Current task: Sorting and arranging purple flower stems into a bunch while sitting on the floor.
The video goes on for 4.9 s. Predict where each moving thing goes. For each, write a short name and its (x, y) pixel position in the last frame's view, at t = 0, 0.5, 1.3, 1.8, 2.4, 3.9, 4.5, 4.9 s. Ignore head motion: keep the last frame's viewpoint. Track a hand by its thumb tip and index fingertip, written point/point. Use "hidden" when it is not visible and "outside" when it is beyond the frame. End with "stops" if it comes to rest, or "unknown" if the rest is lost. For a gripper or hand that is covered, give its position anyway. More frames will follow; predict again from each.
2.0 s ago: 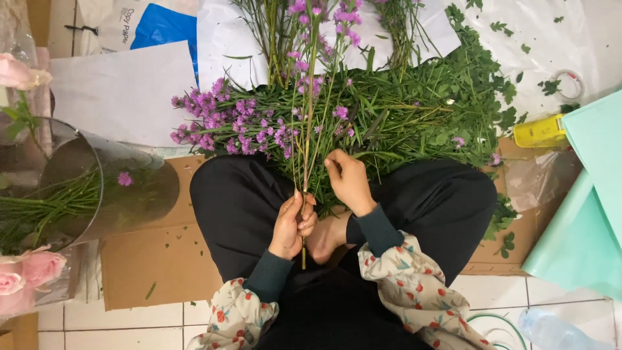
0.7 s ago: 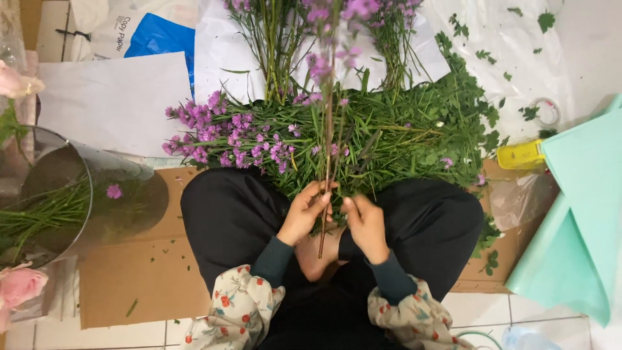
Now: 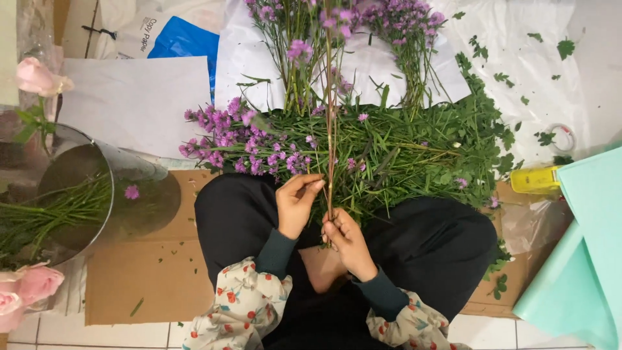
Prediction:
purple flower stem with bare brownish stalk: (330, 112) (327, 113) (356, 117) (376, 112) (370, 110) (349, 109) stops
left hand: (318, 181)/(321, 176) (320, 182)/(325, 179) (338, 174)/(334, 179) (381, 151)/(385, 137) (351, 177)/(354, 177) (320, 81)/(317, 93) (317, 102)/(321, 103) (315, 98)/(320, 100)
right hand: (326, 219)/(322, 222) (329, 222)/(324, 225) (348, 220)/(340, 221) (346, 216)/(339, 216) (351, 209)/(343, 208) (346, 218)/(337, 220) stops

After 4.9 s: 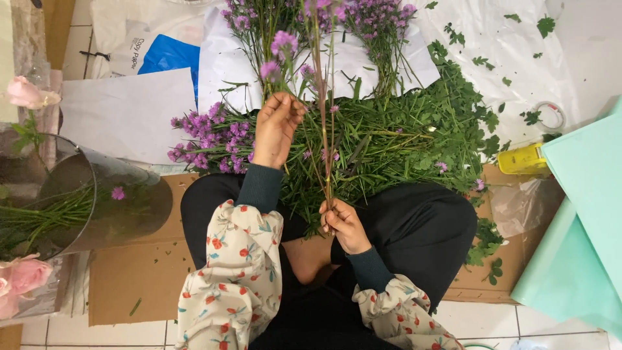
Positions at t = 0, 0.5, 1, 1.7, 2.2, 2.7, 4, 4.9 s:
leafy branching purple flower stem: hidden hidden hidden hidden hidden hidden (292, 154) (300, 139)
left hand: (285, 96)/(290, 98) (297, 102)/(303, 105) (285, 67)/(280, 77) (279, 82)/(288, 91) (259, 66)/(268, 75) (281, 149)/(282, 170) (338, 223)/(332, 225) (336, 201)/(338, 176)
right hand: (328, 210)/(321, 213) (325, 210)/(319, 211) (325, 214)/(321, 211) (325, 210)/(318, 212) (328, 206)/(320, 209) (333, 192)/(324, 193) (390, 153)/(390, 147) (399, 147)/(402, 143)

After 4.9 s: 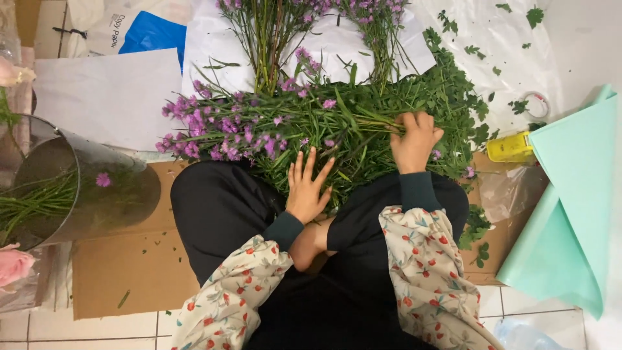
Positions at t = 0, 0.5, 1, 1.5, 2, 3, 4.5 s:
leafy branching purple flower stem: (296, 119) (299, 115) (289, 81) (286, 79) (302, 74) (372, 33) (380, 72)
left hand: (331, 184)/(334, 158) (328, 187)/(334, 164) (329, 185)/(336, 163) (329, 185)/(335, 163) (328, 186)/(335, 164) (327, 186)/(334, 165) (287, 129)/(282, 122)
right hand: (394, 130)/(398, 125) (404, 136)/(399, 124) (420, 122)/(411, 114) (424, 125)/(414, 114) (418, 127)/(421, 111) (430, 123)/(431, 117) (369, 169)/(367, 163)

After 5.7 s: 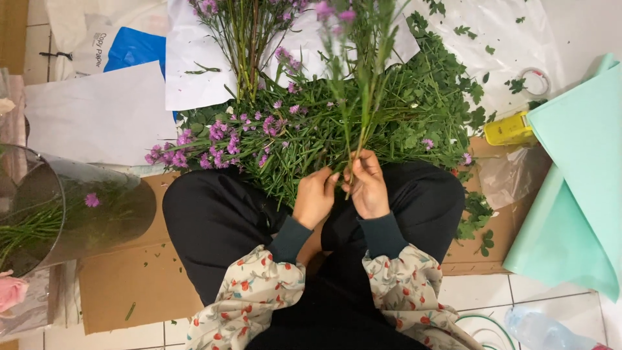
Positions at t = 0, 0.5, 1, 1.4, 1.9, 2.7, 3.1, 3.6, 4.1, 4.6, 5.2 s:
leafy branching purple flower stem: (364, 87) (369, 88) (374, 86) (368, 80) (363, 76) (363, 82) (363, 79) (359, 70) (357, 67) (354, 76) (353, 77)
left hand: (333, 171)/(331, 176) (347, 162)/(340, 163) (337, 154)/(341, 147) (339, 87)/(342, 93) (327, 101)/(332, 115) (332, 129)/(332, 144) (325, 136)/(331, 132) (342, 125)/(336, 131) (330, 137)/(332, 148) (323, 119)/(332, 108) (334, 133)/(333, 135)
right hand: (357, 159)/(357, 157) (356, 164)/(357, 160) (356, 164)/(357, 160) (348, 168)/(350, 163) (344, 169)/(347, 164) (352, 164)/(353, 158) (351, 162)/(352, 157) (347, 164)/(349, 159) (347, 163)/(348, 159) (346, 167)/(344, 161) (344, 170)/(344, 163)

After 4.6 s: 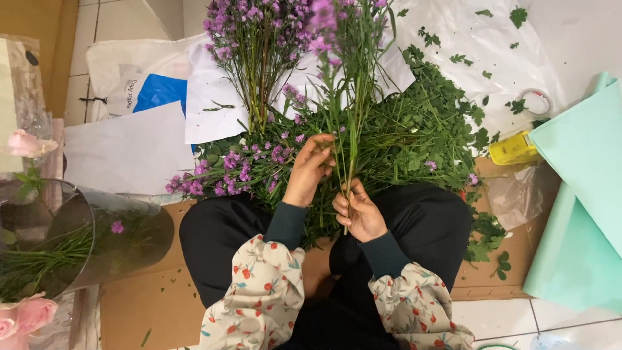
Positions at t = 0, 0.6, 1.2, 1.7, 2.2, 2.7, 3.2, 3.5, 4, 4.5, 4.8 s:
left hand: (326, 147)/(334, 138) (337, 160)/(336, 162) (330, 171)/(329, 178) (351, 147)/(338, 139) (348, 166)/(343, 169) (325, 165)/(321, 153) (345, 173)/(346, 182) (324, 142)/(330, 151) (314, 131)/(329, 136) (321, 149)/(336, 161) (324, 143)/(333, 139)

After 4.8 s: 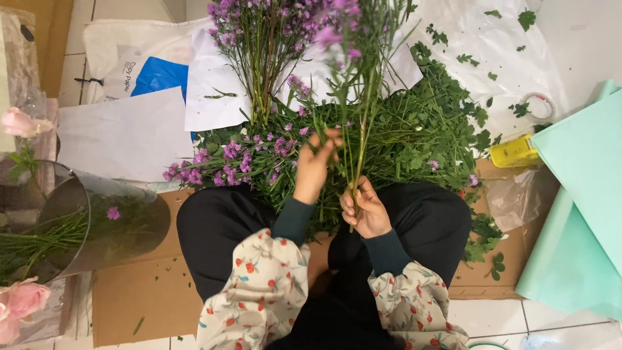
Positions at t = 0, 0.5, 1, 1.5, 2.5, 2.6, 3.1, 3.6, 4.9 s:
left hand: (328, 138)/(337, 135) (337, 95)/(342, 97) (329, 122)/(339, 124) (337, 98)/(333, 115) (317, 113)/(326, 132) (312, 113)/(321, 131) (302, 106)/(309, 119) (322, 113)/(330, 114) (321, 113)/(325, 122)

